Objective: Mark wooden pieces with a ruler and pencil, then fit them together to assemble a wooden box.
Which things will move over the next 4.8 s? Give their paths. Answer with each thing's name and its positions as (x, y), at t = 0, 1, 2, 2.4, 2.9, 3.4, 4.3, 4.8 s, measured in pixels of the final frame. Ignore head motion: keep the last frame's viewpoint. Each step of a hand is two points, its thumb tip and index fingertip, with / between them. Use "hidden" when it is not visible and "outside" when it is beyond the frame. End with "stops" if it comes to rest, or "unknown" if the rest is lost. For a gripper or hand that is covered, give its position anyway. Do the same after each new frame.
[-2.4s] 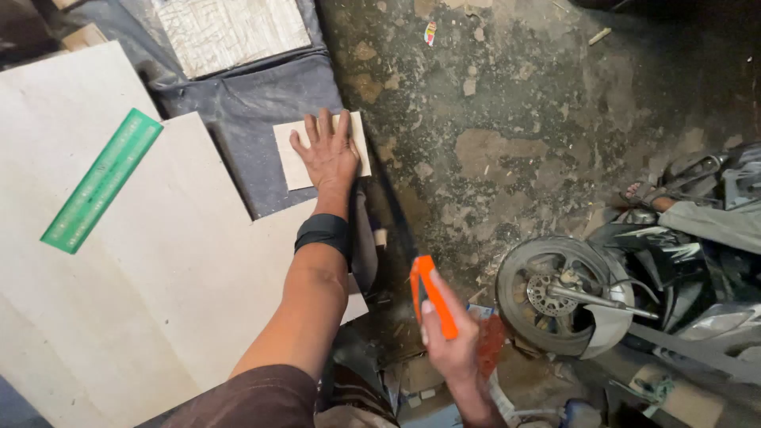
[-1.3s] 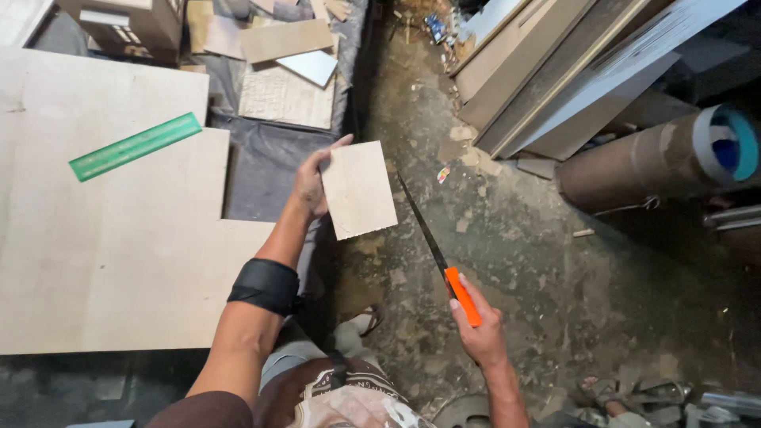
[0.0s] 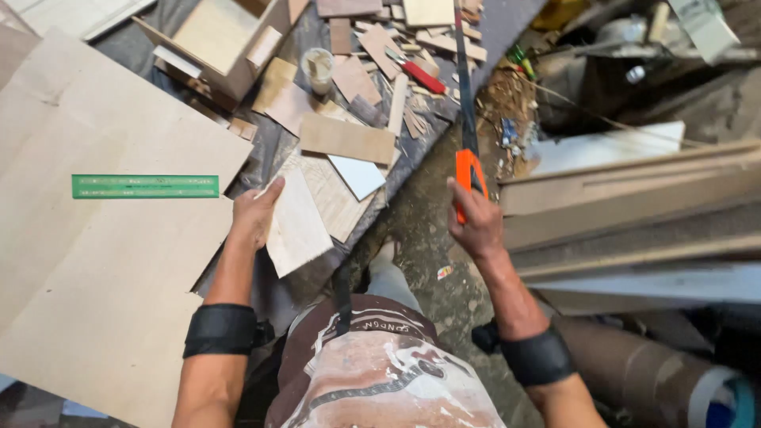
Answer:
small pale plywood panel: (293, 222) (323, 248) (302, 276) (299, 255) (297, 240) (287, 217) (140, 88) (148, 89)
hand saw with orange handle: (467, 125) (417, 12) (325, 100) stops
left hand: (279, 180)/(278, 193) (287, 221)/(286, 226) (254, 237)/(262, 241) (269, 264)/(266, 254) (242, 262)/(232, 248) (267, 241)/(280, 229) (247, 309)/(213, 317) (259, 299)/(224, 311)
right hand: (454, 206)/(453, 177) (409, 137)/(398, 105) (310, 230)/(307, 230) (316, 208)/(316, 212) (321, 198)/(329, 210) (303, 225)/(295, 210) (146, 81)/(162, 73) (152, 84)/(168, 78)

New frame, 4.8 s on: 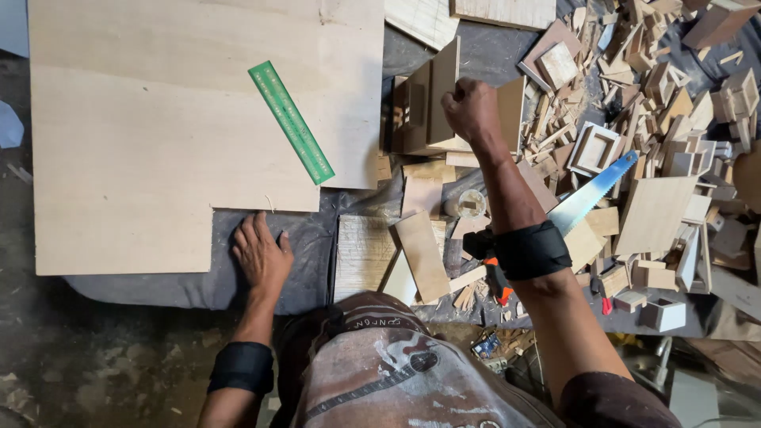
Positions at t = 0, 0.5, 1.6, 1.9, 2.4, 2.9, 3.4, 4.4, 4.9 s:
small pale plywood panel: (444, 92) (447, 91) (451, 87) (452, 85) (452, 86) (452, 87) (452, 86) (399, 195) (367, 236)
left hand: (285, 236)/(260, 213) (286, 234)/(262, 211) (290, 233)/(266, 209) (291, 233)/(266, 209) (292, 232)/(268, 208) (292, 232)/(267, 209) (293, 232)/(269, 209) (378, 205)/(379, 202) (363, 266)/(376, 256)
right hand: (451, 94)/(457, 101) (453, 95)/(459, 101) (455, 89)/(462, 96) (456, 87)/(463, 94) (456, 90)/(463, 96) (455, 91)/(462, 98) (452, 91)/(460, 97) (437, 212)/(425, 211) (409, 249)/(399, 252)

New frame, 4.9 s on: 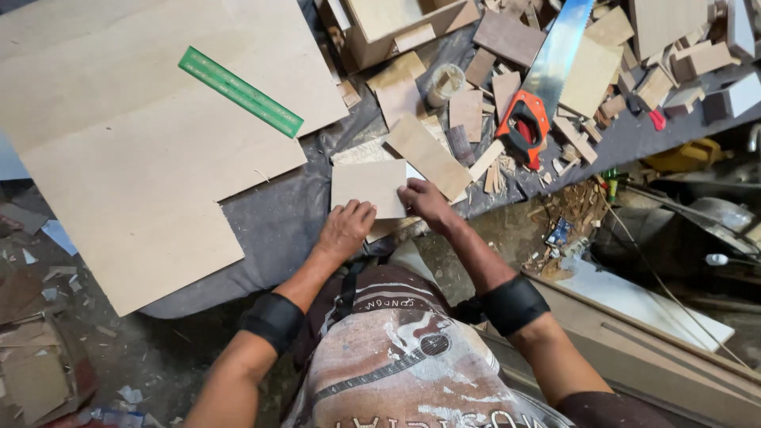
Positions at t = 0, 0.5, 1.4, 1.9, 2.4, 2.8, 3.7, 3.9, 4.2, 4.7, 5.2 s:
small pale plywood panel: (369, 189) (367, 200) (359, 211) stops
green plastic ruler: (240, 92) (240, 92) (240, 92) (240, 92) (240, 92) (240, 92) (240, 92) (240, 92) (240, 92) (240, 92) (185, 121)
brown rectangular plywood strip: (428, 156) (424, 164) (487, 121) (454, 121) (454, 121) (454, 121) (457, 116) (457, 115) (467, 109) (455, 111) (455, 111)
small white panel: (415, 175) (421, 191) (512, 139) (488, 142) stops
dark pencil: hidden hidden hidden hidden hidden hidden hidden hidden hidden (405, 207) (429, 215)
dark sanding block: (460, 145) (460, 145) (460, 145) (430, 185) (447, 189) (479, 177) hidden hidden hidden (463, 175) (463, 175)
left hand: (364, 222)/(370, 207) (367, 241)/(361, 195) (374, 236)/(351, 189) (346, 253)/(310, 210) (343, 255)/(316, 207) (342, 255)/(315, 206) (346, 253)/(317, 207) (348, 252)/(319, 206) (346, 249)/(319, 207) (262, 195)/(255, 168) (223, 147)/(235, 124)
right hand: (401, 183)/(395, 191) (406, 199)/(439, 150) (478, 158)/(506, 118) (422, 168)/(425, 159) (441, 168)/(448, 162) (427, 167)/(426, 162) (454, 150)/(479, 128) (453, 160)/(486, 123) (463, 149)/(503, 116) (421, 202)/(408, 192) (426, 213)/(434, 204)

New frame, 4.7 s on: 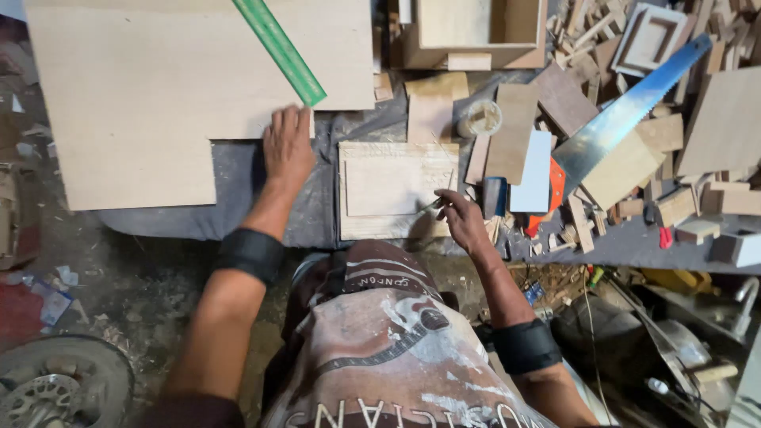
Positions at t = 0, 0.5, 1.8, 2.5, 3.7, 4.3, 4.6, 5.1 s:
green plastic ruler: (276, 42) (261, 36) (362, 178) stops
dark pencil: (430, 206) (449, 222) (420, 187) (428, 193) (426, 197) (426, 201) stops
left hand: (302, 138)/(306, 109) (283, 76)/(303, 57) (357, 193)/(348, 159) (356, 190)/(355, 166) (350, 192)/(348, 169) stops
right hand: (447, 208)/(438, 193) (447, 219)/(457, 214) (417, 170)/(419, 165) (423, 177)/(424, 174) (412, 187)/(419, 171) (413, 188)/(420, 165) stops

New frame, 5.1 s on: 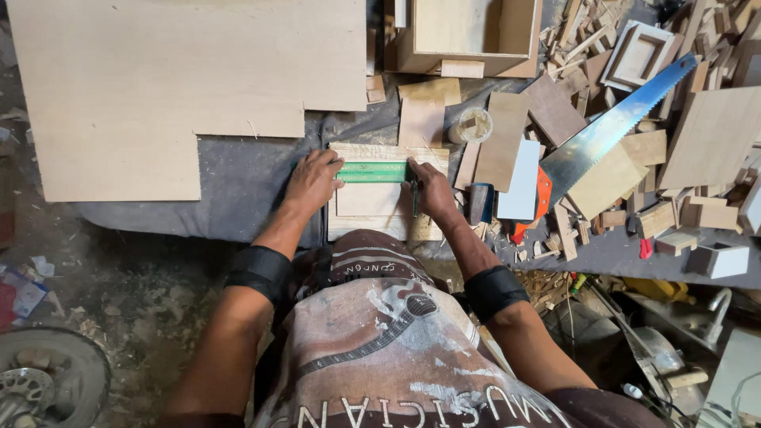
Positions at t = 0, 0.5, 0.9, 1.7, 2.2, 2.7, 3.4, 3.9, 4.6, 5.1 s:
dark pencil: (415, 197) (412, 193) (412, 194) (412, 191) (412, 190) (414, 189) (412, 188) (417, 148) (401, 148) (418, 143)
left hand: (341, 186)/(343, 165) (341, 187)/(343, 166) (342, 186)/(343, 165) (342, 185)/(352, 170) (360, 226)/(359, 176) (357, 225)/(353, 174) (356, 221)/(357, 171) stops
right hand: (404, 182)/(409, 158) (406, 177)/(412, 172) (408, 174)/(411, 172) (407, 171)/(410, 168) (406, 172)/(410, 169) (406, 170)/(411, 167) (406, 171)/(411, 167) (391, 149)/(389, 151) (381, 149)/(378, 152) (403, 139)/(398, 137)

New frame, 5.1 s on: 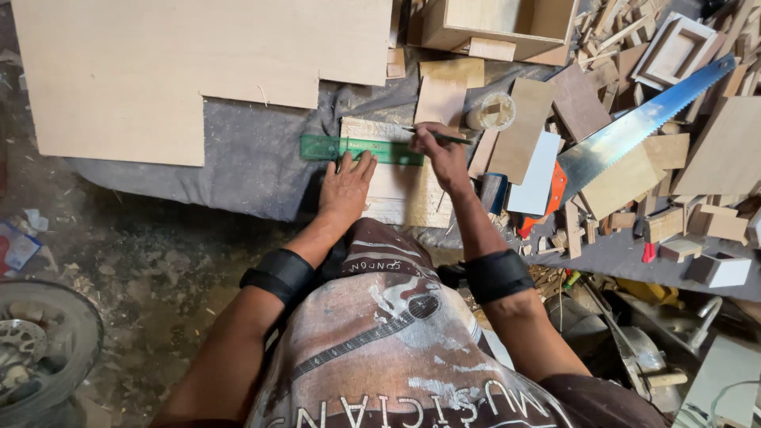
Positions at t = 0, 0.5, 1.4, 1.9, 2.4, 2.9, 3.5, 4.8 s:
green plastic ruler: (361, 150) (363, 153) (363, 183) (369, 192) (368, 194) (367, 194) (411, 178) (375, 162)
dark pencil: (438, 136) (444, 210) (416, 189) (423, 188) (422, 189) (419, 188) (444, 242) (418, 181)
left hand: (364, 209)/(373, 157) (364, 210)/(373, 158) (358, 207)/(372, 190) (358, 207)/(361, 192) (357, 206)/(359, 194) (354, 204)/(358, 194) (350, 189)/(367, 160) (363, 195)/(375, 148)
right hand: (422, 130)/(417, 128) (433, 200)/(430, 194) (415, 213)/(409, 190) (425, 214)/(415, 192) (429, 211)/(417, 194) (424, 210)/(416, 194) (434, 229)/(444, 207) (408, 166)/(411, 158)

